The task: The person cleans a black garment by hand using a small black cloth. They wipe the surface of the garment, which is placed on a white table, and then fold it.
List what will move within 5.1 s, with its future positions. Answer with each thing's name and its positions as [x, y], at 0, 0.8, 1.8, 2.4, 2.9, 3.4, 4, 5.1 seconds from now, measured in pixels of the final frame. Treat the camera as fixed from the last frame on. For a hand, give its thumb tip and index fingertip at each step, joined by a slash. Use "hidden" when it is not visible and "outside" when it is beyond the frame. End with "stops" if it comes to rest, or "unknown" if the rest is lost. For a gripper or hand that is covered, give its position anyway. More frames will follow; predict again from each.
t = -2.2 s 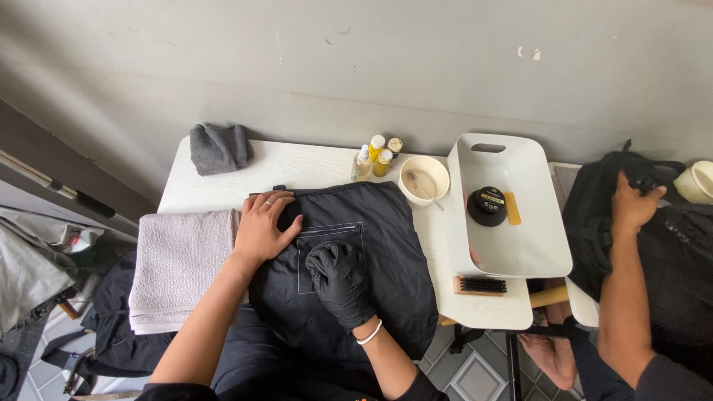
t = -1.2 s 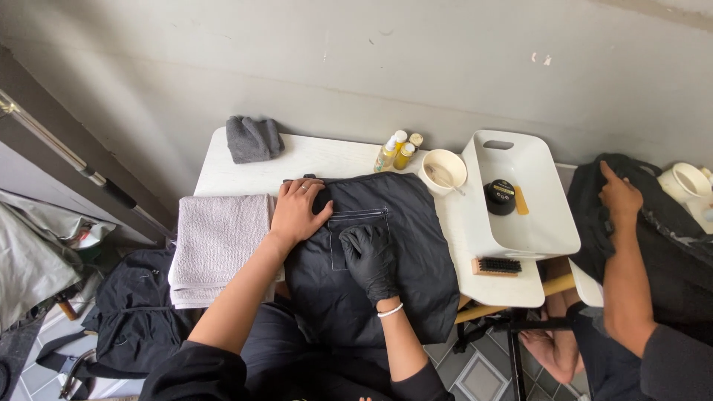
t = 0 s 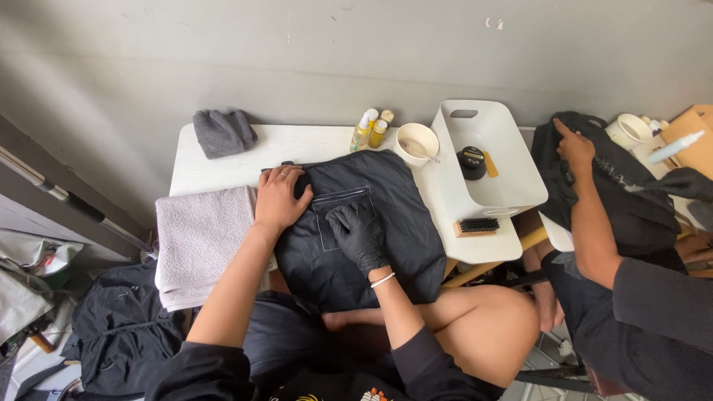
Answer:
black fabric garment with stitched pocket: [359, 229] [358, 221] [348, 227] [350, 222] stops
small black wiping cloth: [343, 218] [371, 221] [364, 221] [379, 226] [359, 222] [377, 208] [415, 221] [359, 210]
right hand: [329, 215]/[332, 215] [359, 232]/[354, 224] [402, 202]/[406, 187] [368, 232]/[368, 224] [345, 226]/[347, 220] [363, 215]/[365, 206] [402, 217]/[406, 223] [348, 220]/[345, 212]

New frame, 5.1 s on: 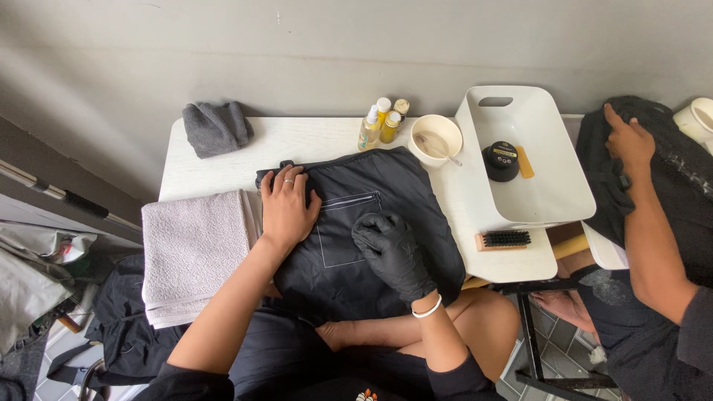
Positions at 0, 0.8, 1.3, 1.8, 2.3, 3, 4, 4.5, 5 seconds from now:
black fabric garment with stitched pocket: [359, 234] [354, 238] [352, 239] [356, 256] [374, 326] [344, 245] [346, 240] [343, 243] [357, 241]
small black wiping cloth: [370, 229] [430, 239] [432, 240] [469, 257] [554, 253] [385, 209] [384, 202] [385, 199] [298, 206]
left hand: [312, 193]/[305, 179] [309, 218]/[295, 200] [316, 308]/[300, 291] [297, 303]/[294, 309] [274, 293]/[268, 298] [285, 206]/[263, 224] [344, 266]/[325, 211] [313, 246]/[279, 210] [322, 268]/[281, 218]
right hand: [357, 241]/[354, 231] [419, 241]/[446, 220] [423, 239]/[440, 234] [450, 255]/[461, 252] [520, 242]/[549, 230] [373, 216]/[381, 189] [369, 212]/[370, 186] [366, 214]/[370, 187] [284, 227]/[288, 193]

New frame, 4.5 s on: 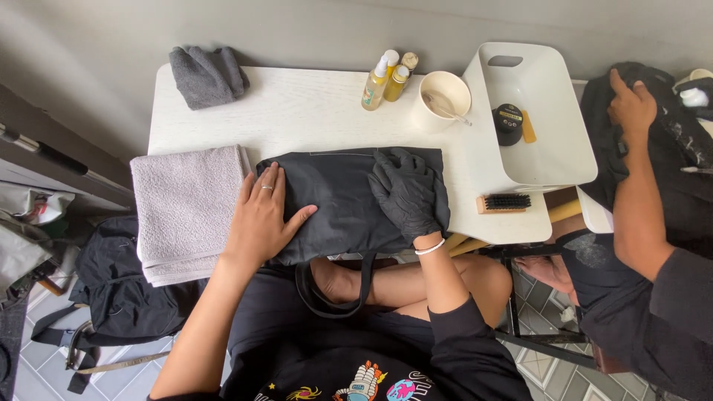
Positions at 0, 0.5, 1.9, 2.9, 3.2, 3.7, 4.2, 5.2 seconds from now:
black fabric garment with stitched pocket: [348, 206] [363, 204] [364, 208] [355, 208] [359, 207] [359, 207] [360, 204] [363, 209]
small black wiping cloth: [390, 163] [301, 167] [307, 165] [343, 165] [292, 183] [298, 211] [287, 203] [324, 179]
left hand: [318, 208]/[281, 170] [327, 231]/[283, 179] [330, 236]/[283, 176] [306, 211]/[280, 170] [258, 180]/[270, 168] [262, 184]/[270, 168] [262, 183]/[268, 171] [297, 187]/[301, 170]
right hand: [371, 177]/[375, 149] [286, 188]/[291, 153] [290, 186]/[288, 161] [324, 172]/[337, 146] [276, 194]/[281, 181] [266, 202]/[270, 195] [272, 221]/[268, 208] [321, 190]/[307, 173]

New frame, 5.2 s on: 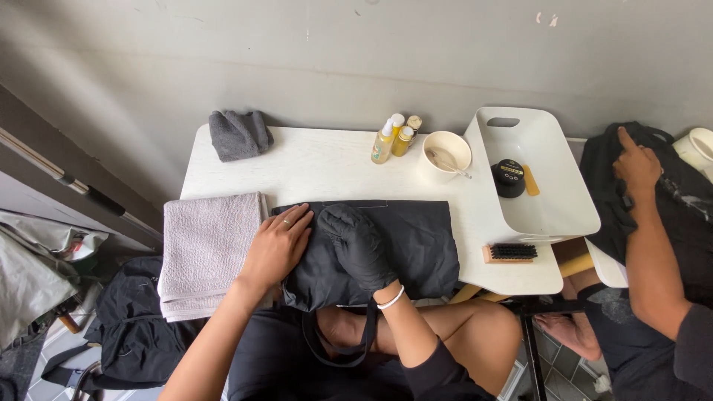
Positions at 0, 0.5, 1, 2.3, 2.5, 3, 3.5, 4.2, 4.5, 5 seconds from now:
black fabric garment with stitched pocket: [370, 251] [364, 250] [365, 249] [365, 253] [363, 252] [359, 241] [360, 236] stops
small black wiping cloth: [333, 221] [402, 215] [348, 207] [431, 227] [433, 234] [397, 207] [354, 224] [458, 230] [365, 245] [458, 252]
left hand: [308, 228]/[313, 212] [308, 230]/[314, 213] [304, 234]/[322, 218] [306, 230]/[322, 220] [305, 231]/[321, 220] [301, 223]/[316, 209] [342, 265]/[333, 227] [337, 275]/[331, 230] [369, 278]/[351, 222] [364, 284]/[348, 222]
right hand: [330, 231]/[318, 215] [390, 216]/[391, 202] [344, 218]/[335, 209] [413, 241]/[412, 218] [426, 242]/[428, 223] [395, 216]/[384, 201] [360, 243]/[343, 227] [427, 246]/[425, 229] [376, 258]/[380, 238] [428, 258]/[442, 233]

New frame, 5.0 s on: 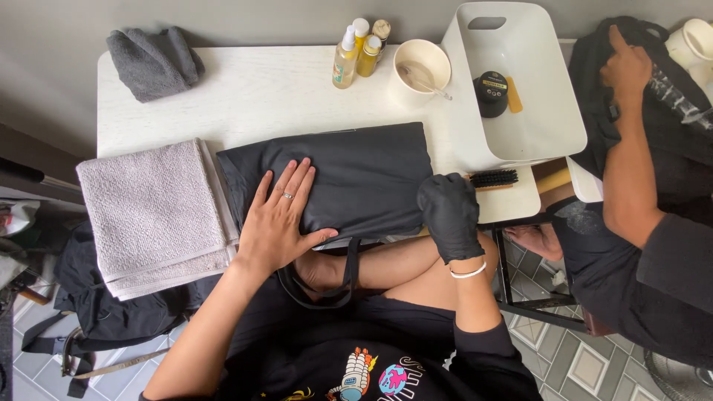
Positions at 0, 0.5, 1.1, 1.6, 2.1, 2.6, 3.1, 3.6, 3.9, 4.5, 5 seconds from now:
small black wiping cloth: [437, 189] [321, 201] [414, 189] [313, 185] [392, 159] [309, 167] [324, 127] [332, 162] [316, 165] [295, 119] [314, 152]
left hand: [338, 238]/[312, 171] [324, 242]/[308, 168] [339, 243]/[309, 169] [338, 249]/[293, 166] [337, 245]/[294, 165] stops
right hand: [405, 199]/[419, 171] [312, 211]/[334, 179] [398, 188]/[430, 165] [295, 191]/[313, 169] [380, 153]/[393, 151] [294, 170]/[311, 167] [315, 118]/[325, 122] [318, 156]/[332, 160] [299, 165]/[316, 158] [281, 116]/[297, 118] [295, 153]/[310, 150]

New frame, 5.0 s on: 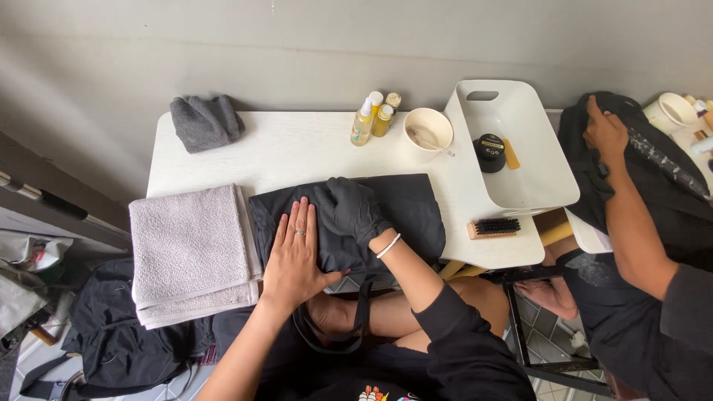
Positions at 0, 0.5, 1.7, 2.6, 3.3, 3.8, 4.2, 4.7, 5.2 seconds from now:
small black wiping cloth: [332, 195] [337, 178] [372, 229] [365, 240] [335, 238] [423, 224] [331, 222] [302, 271] [282, 216]
left hand: [347, 279]/[312, 207] [347, 277]/[312, 207] [346, 281]/[329, 210] [344, 280]/[326, 208] [338, 281]/[328, 208] [343, 284]/[326, 208] [282, 230]/[281, 207] [266, 221]/[265, 203] [256, 218]/[261, 204]
right hand: [316, 195]/[328, 193] [330, 166]/[337, 177] [360, 231]/[359, 215] [353, 240]/[366, 222] [338, 237]/[347, 219] [421, 216]/[431, 208] [326, 232]/[327, 214] [296, 290]/[291, 280] [273, 238]/[261, 215]

